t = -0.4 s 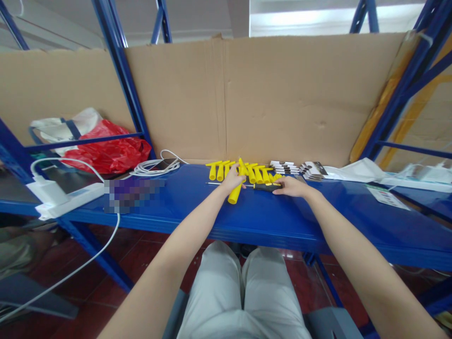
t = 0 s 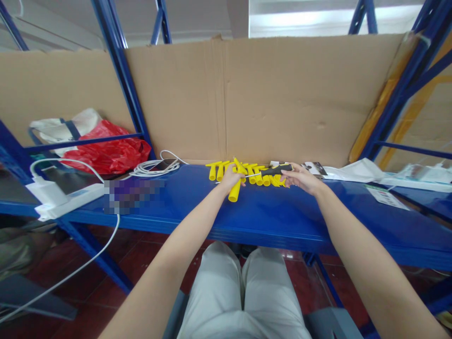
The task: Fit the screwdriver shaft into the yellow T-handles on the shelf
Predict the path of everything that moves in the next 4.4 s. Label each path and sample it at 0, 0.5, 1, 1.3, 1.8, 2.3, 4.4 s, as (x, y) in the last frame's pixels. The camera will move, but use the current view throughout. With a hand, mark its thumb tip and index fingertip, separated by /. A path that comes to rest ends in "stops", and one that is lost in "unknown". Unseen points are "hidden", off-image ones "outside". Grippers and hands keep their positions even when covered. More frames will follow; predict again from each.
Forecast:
black and yellow screwdriver: (265, 172) (282, 166) (303, 167) (307, 165) (304, 165) (302, 165) (292, 164)
left hand: (245, 175)/(239, 164) (246, 180)/(241, 168) (246, 183)/(243, 168) (246, 182)/(244, 168) (246, 181)/(243, 168) (246, 180)/(243, 168) (237, 171)/(231, 158)
right hand: (278, 172)/(281, 169) (296, 149)/(302, 161) (324, 154)/(327, 161) (331, 157)/(333, 163) (327, 153)/(328, 166) (326, 155)/(326, 167) (316, 154)/(315, 163)

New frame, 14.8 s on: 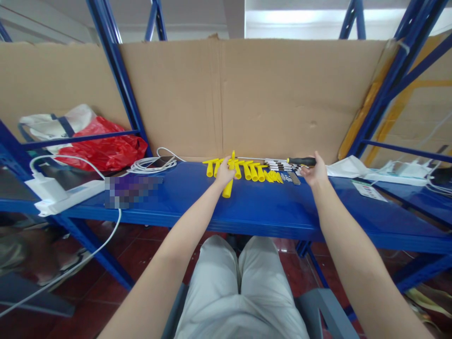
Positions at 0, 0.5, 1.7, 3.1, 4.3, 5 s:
yellow T-shaped scraper handle: (230, 176) (230, 177) (223, 172) (242, 185) stops
black and yellow screwdriver: (290, 161) (292, 163) (278, 173) (252, 185) stops
left hand: (235, 171)/(232, 157) (236, 171)/(230, 158) (229, 165)/(223, 155) (252, 185)/(260, 169) (254, 184)/(261, 166) (251, 180)/(255, 163)
right hand: (311, 148)/(311, 157) (310, 155)/(312, 158) (293, 164)/(295, 164) (259, 172)/(262, 173) (261, 172)/(263, 172) (264, 173)/(264, 175)

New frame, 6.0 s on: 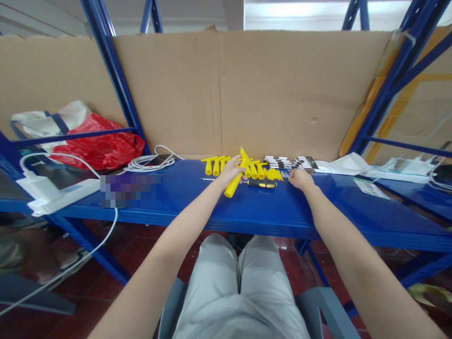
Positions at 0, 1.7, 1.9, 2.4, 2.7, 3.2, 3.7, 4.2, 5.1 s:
yellow T-shaped scraper handle: (236, 177) (245, 163) (245, 170) (250, 173) stops
grey metal scraper blade: hidden hidden hidden (272, 169) (282, 172) (294, 175) (294, 175) hidden hidden
small yellow clamp plate: hidden hidden hidden hidden hidden hidden hidden (271, 173) (283, 162)
left hand: (247, 170)/(244, 152) (247, 165)/(260, 152) (246, 174)/(262, 166) (249, 176)/(268, 170) stops
right hand: (291, 178)/(289, 179) (290, 180)/(282, 179) (286, 175)/(279, 174) (273, 172)/(272, 174) unknown

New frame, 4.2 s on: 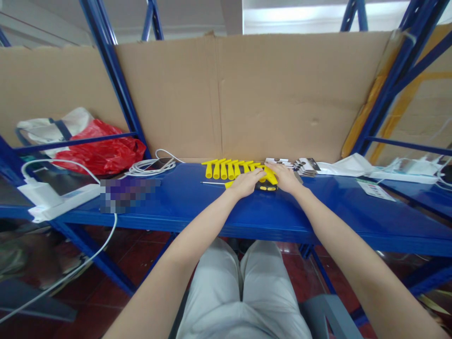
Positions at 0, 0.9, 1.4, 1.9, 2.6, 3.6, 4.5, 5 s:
yellow T-shaped scraper handle: (254, 177) (253, 177) (250, 177) (250, 177) (258, 169) (232, 168) stops
small yellow clamp plate: (272, 175) (284, 163) (277, 169) hidden hidden hidden hidden hidden
left hand: (254, 179)/(267, 175) (251, 179)/(265, 173) (250, 178)/(262, 171) (249, 177)/(261, 170) (250, 177)/(257, 163) (245, 173)/(240, 167) (240, 173)/(242, 170) (242, 177)/(243, 170)
right hand: (273, 176)/(264, 164) (280, 168)/(278, 164) (274, 170)/(276, 166) (272, 172)/(273, 166) (266, 161)/(266, 156) (278, 157)/(280, 157) (276, 161)/(276, 160) (275, 162)/(276, 161)

